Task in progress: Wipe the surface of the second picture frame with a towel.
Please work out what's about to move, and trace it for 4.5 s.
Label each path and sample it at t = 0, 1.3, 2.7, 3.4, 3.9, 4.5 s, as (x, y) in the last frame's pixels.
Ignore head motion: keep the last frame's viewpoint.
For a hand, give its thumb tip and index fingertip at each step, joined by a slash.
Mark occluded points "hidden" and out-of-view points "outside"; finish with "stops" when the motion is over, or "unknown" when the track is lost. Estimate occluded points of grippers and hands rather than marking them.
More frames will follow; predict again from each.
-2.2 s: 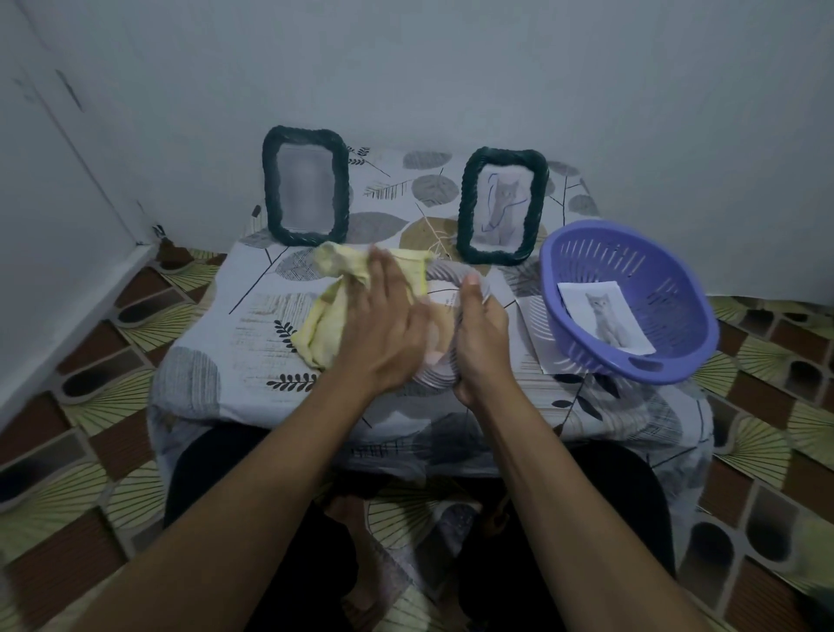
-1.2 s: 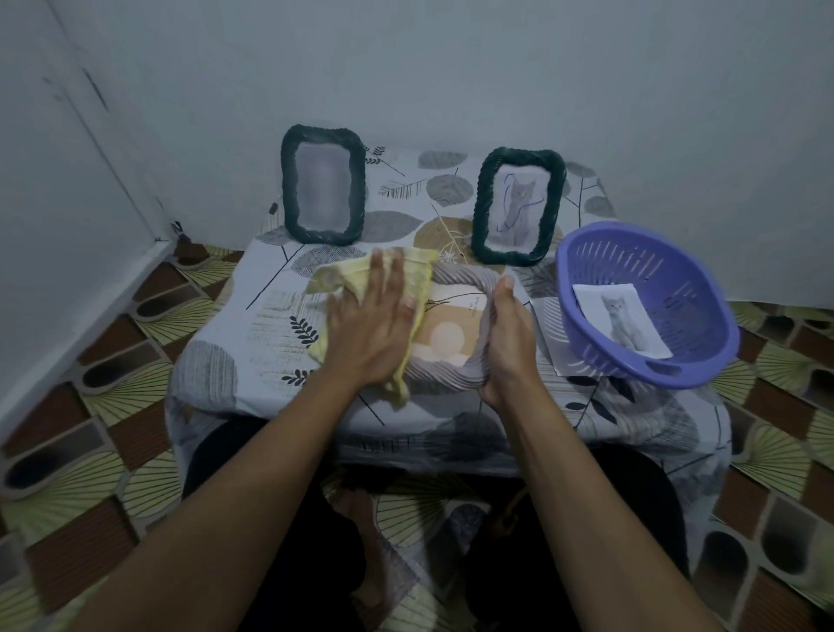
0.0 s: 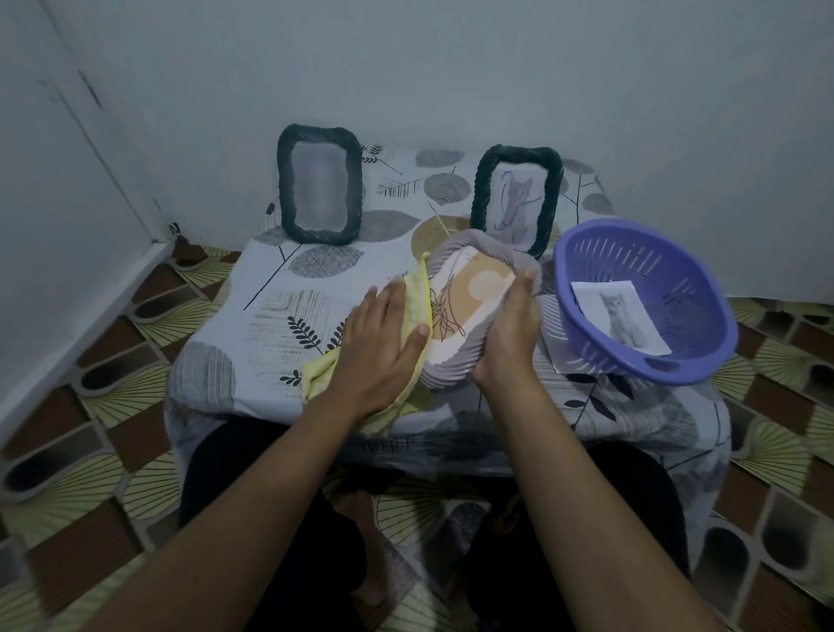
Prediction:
yellow striped towel: (382, 358) (397, 356) (371, 388) (365, 401) (380, 401) (377, 367)
gray picture frame with flower print: (463, 306) (458, 318) (430, 353) (434, 315) (441, 306) (432, 311)
left hand: (421, 325)/(401, 282) (430, 310)/(404, 261) (380, 264)/(384, 284) (357, 254)/(361, 302) (398, 268)/(381, 255) (425, 260)/(404, 215)
right hand: (521, 269)/(489, 273) (504, 259)/(471, 270) (459, 277)/(428, 295) (510, 281)/(453, 282) (521, 287)/(466, 284) (497, 280)/(450, 278)

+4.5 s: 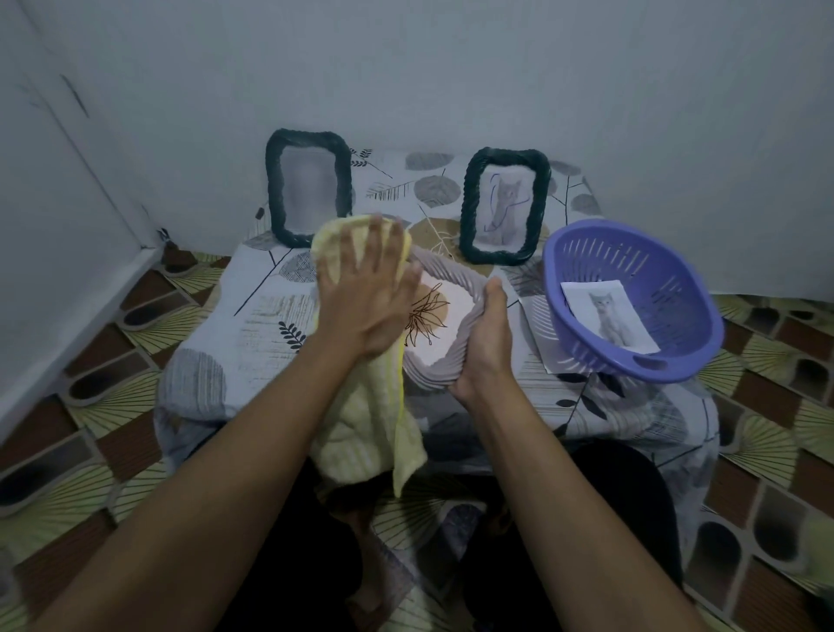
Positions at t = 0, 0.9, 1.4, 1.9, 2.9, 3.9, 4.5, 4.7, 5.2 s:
yellow striped towel: (369, 371) (386, 357) (388, 365) (386, 330) (361, 368) (311, 334) (282, 322) stops
gray picture frame with flower print: (424, 314) (436, 301) (441, 306) (448, 306) (459, 307) (437, 304) (442, 302) (448, 298) (444, 281)
left hand: (415, 263)/(393, 219) (430, 232)/(404, 197) (432, 270)/(430, 223) (475, 314)/(484, 262) (381, 402)/(375, 337) (333, 334)/(322, 315) (387, 352)/(400, 279) (408, 318)/(409, 292) (419, 294)/(409, 289)
right hand: (487, 282)/(440, 280) (482, 250)/(444, 256) (496, 264)/(447, 267) (500, 258)/(463, 254) (528, 289)/(495, 286) (509, 285)/(473, 280) (502, 283)/(466, 276) (505, 278)/(471, 273) (494, 296)/(494, 281)

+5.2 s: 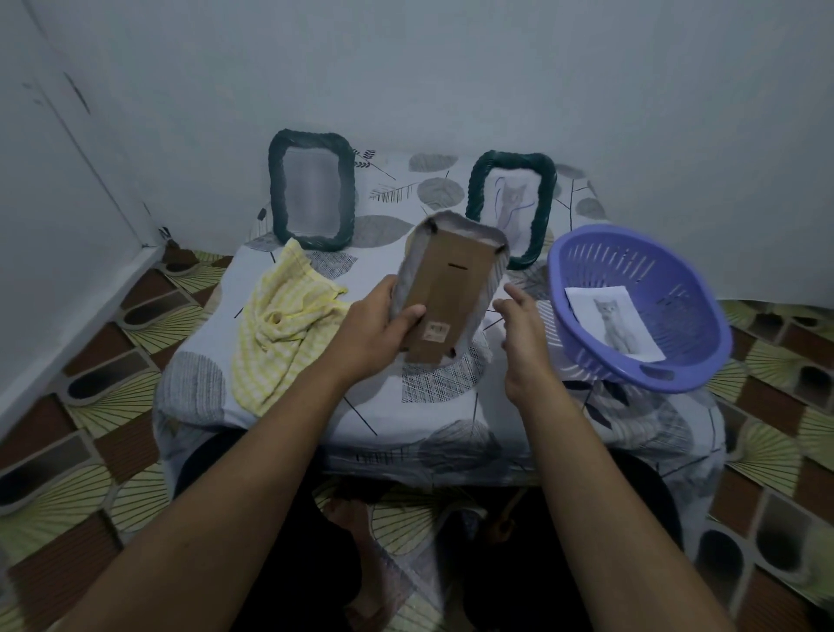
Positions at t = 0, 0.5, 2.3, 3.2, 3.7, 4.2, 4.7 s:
gray picture frame with flower print: (448, 287) (430, 308) (482, 300) (451, 302) (426, 250) (417, 205) (412, 201)
left hand: (422, 300)/(412, 294) (401, 308)/(386, 286) (430, 314)/(443, 305) (399, 284)/(406, 308) (368, 220)/(402, 238) (366, 176)/(391, 192) (361, 173)/(392, 195)
right hand: (498, 302)/(499, 286) (457, 317)/(460, 292) (469, 311)/(447, 312) (497, 276)/(484, 285) (463, 242)/(460, 235) (455, 211)/(466, 191) (450, 205)/(456, 199)

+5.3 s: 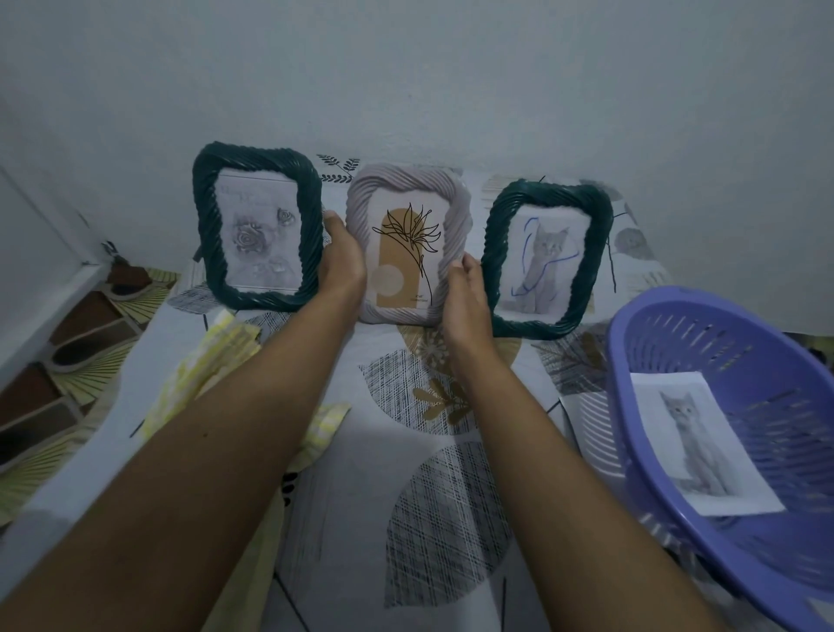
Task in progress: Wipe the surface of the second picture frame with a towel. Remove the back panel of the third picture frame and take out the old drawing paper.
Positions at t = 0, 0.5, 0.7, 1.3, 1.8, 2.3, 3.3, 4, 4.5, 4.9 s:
green picture frame with scribbled cat drawing: (545, 259) (545, 259) (545, 259) (545, 261) (539, 257) (539, 255) (477, 391) (430, 450) (441, 465) (457, 460)
left hand: (322, 206)/(353, 237) (318, 228)/(351, 268) (339, 270)/(340, 289) (528, 305)/(500, 226) (529, 286)/(488, 238) (480, 297)/(470, 234) (429, 454)/(454, 403) (354, 406)/(372, 396) (361, 406)/(390, 440) (392, 413)/(403, 430)
right hand: (455, 259)/(456, 246) (437, 285)/(465, 263) (455, 309)/(452, 294) (577, 271)/(589, 257) (580, 277)/(586, 274) (600, 273)/(597, 272) (508, 391)/(497, 377) (530, 406)/(510, 401) (556, 395)/(543, 395) (510, 421)/(539, 385)

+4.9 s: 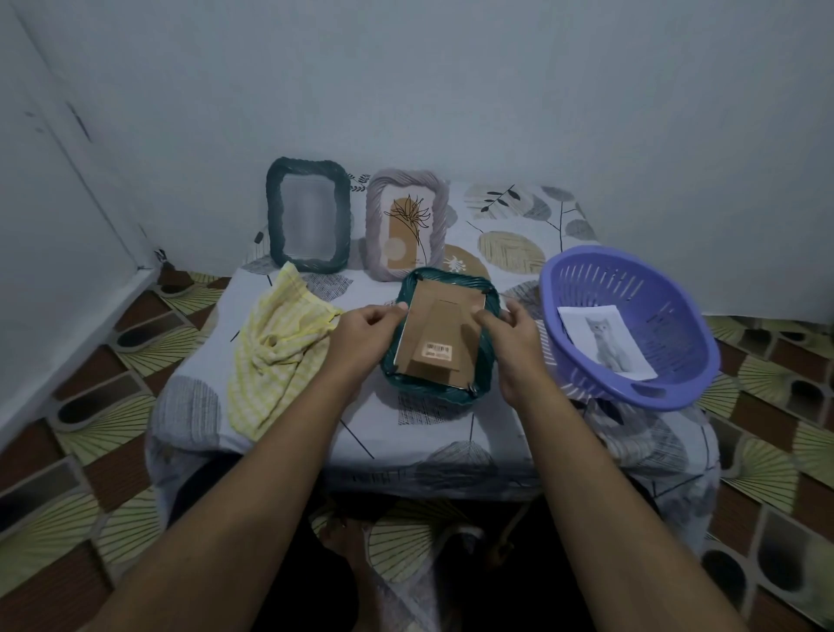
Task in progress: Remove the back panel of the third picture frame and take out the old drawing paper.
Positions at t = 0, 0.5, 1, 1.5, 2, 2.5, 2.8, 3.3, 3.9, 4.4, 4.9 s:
green picture frame with scribbled cat drawing: (440, 335) (446, 349) (450, 358) (460, 358) stops
left hand: (401, 304)/(407, 320) (436, 353)/(403, 338) (448, 361)/(406, 354) (447, 364)/(403, 329) (417, 316)/(411, 305) (422, 302)/(417, 315) (430, 312)/(404, 301) (444, 353)/(401, 315) stops
right hand: (471, 307)/(493, 298) (451, 355)/(496, 313) (460, 358)/(499, 311) (461, 352)/(468, 322) (461, 354)/(466, 325) (461, 354)/(465, 325) (460, 353)/(464, 325) (461, 353)/(463, 330) (477, 312)/(488, 319) (489, 322)/(484, 324) (484, 327)/(486, 323)

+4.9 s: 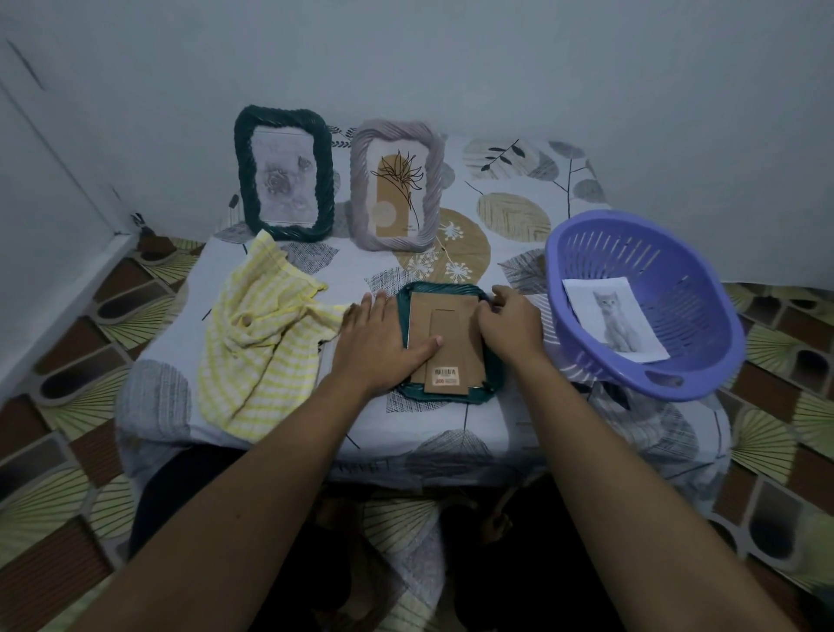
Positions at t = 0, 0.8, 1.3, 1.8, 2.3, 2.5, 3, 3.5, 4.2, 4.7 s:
left hand: (439, 335)/(393, 291) (426, 351)/(433, 335) (437, 400)/(425, 379) (434, 398)/(436, 385) (435, 360)/(434, 346) (433, 332)/(411, 309) (445, 342)/(409, 298) stops
right hand: (481, 303)/(484, 298) (465, 327)/(471, 303) (467, 329)/(472, 304) (467, 329)/(472, 304) (466, 329)/(472, 304) (467, 328)/(472, 303) (473, 333)/(469, 307) (494, 371)/(516, 350) (503, 374)/(514, 368) (511, 371)/(518, 361)

